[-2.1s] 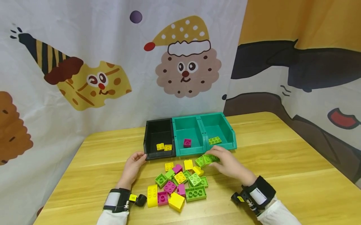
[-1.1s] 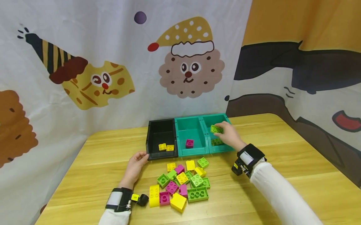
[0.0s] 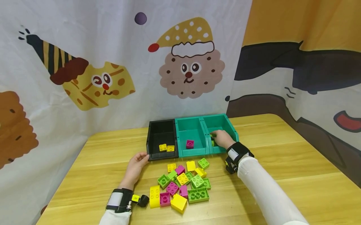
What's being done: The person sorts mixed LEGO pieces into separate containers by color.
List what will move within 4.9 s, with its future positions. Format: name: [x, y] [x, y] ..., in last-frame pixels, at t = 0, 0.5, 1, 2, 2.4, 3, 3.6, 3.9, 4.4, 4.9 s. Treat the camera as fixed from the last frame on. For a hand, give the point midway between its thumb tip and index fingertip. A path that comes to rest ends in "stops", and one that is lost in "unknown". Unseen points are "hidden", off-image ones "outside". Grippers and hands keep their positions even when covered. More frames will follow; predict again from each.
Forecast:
small green square brick: [204, 163] [204, 163] [204, 163] [204, 163] [204, 163] [208, 166] [210, 166] [211, 166] [213, 159] [218, 147]
right hand: [214, 135] [213, 131] [217, 133] [204, 156] [202, 163] [205, 169] [209, 171] [209, 171] [211, 162] [216, 149]

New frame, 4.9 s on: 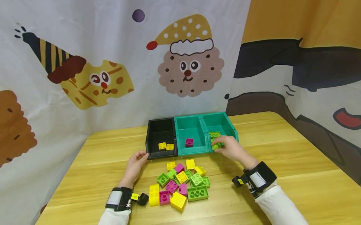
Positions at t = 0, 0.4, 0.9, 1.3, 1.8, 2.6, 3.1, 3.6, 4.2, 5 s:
small green square brick: [218, 146] [224, 131] [221, 136] hidden hidden hidden hidden [225, 138] stops
right hand: [216, 148] [222, 133] [224, 137] [222, 138] [223, 141] [215, 137] [216, 142] [207, 149] [188, 177] [188, 187]

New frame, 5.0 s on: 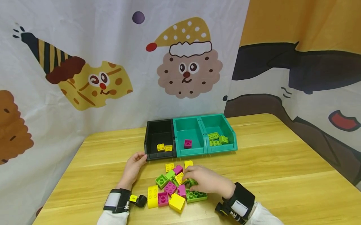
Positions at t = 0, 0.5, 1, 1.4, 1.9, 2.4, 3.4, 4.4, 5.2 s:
light green square brick: [192, 182] [194, 183] [194, 183] [195, 177] [199, 165] [212, 143] [213, 137] [214, 136] hidden
right hand: [187, 188] [191, 189] [192, 187] [192, 180] [195, 167] [209, 143] [215, 136] [214, 135] [201, 140]

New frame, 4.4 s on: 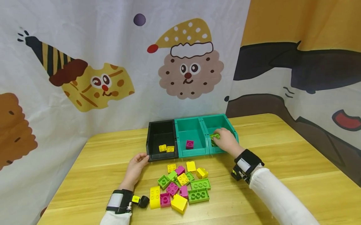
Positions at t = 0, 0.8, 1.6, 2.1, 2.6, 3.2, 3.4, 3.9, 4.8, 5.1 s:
right hand: [216, 136] [203, 140] [197, 163] [194, 171] [195, 173] [197, 175] [197, 175] [201, 175] [200, 171] [199, 171]

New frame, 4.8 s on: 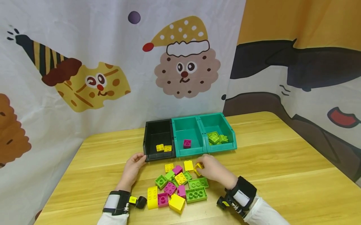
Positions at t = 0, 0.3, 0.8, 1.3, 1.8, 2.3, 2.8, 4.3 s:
small yellow brick: [199, 166] [198, 167] [197, 163] [182, 148] [169, 148] [159, 148] [158, 149] [160, 151]
right hand: [198, 171] [197, 170] [195, 165] [180, 148] [168, 148] [159, 149] [158, 150] [175, 160]

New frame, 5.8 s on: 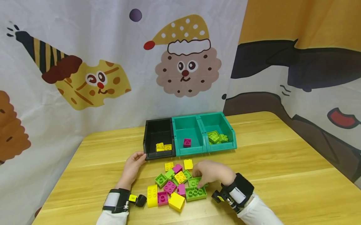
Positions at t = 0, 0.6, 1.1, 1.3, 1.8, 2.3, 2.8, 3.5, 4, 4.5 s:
long flat green plate: [196, 182] [195, 182] [196, 179] [194, 176] [194, 168] [198, 159] [208, 133] [214, 125] [210, 131] [208, 131]
right hand: [198, 185] [199, 183] [197, 179] [196, 177] [195, 168] [199, 158] [210, 134] [217, 124] [213, 129] [210, 130]

